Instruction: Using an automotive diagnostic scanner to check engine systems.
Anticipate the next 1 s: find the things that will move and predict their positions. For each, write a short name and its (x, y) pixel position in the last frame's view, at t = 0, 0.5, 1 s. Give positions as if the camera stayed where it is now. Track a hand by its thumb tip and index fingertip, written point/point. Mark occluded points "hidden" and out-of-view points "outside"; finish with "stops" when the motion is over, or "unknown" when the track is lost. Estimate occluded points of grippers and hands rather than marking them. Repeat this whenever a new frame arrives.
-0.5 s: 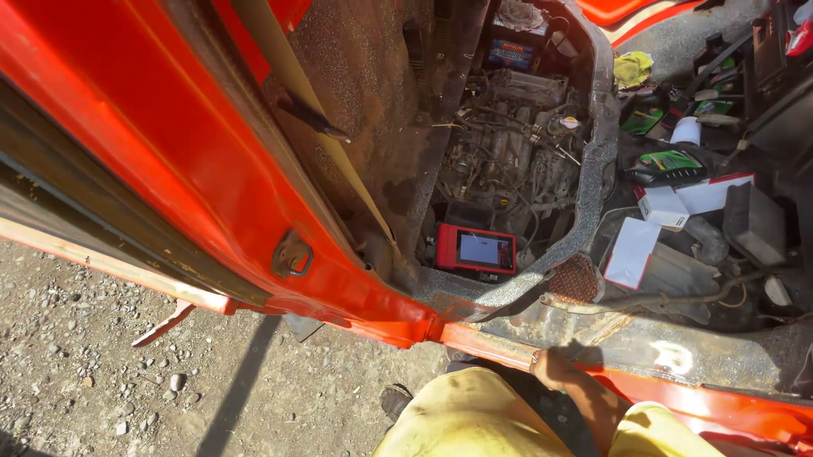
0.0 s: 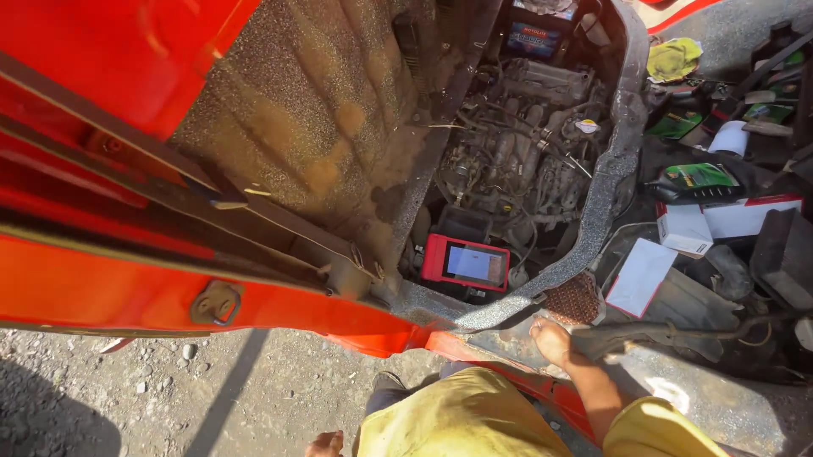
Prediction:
left hand: (342, 432)/(343, 435) (335, 450)/(336, 424) (383, 402)/(372, 423)
right hand: (537, 334)/(532, 335) (557, 326)/(557, 339) (568, 242)/(585, 222)

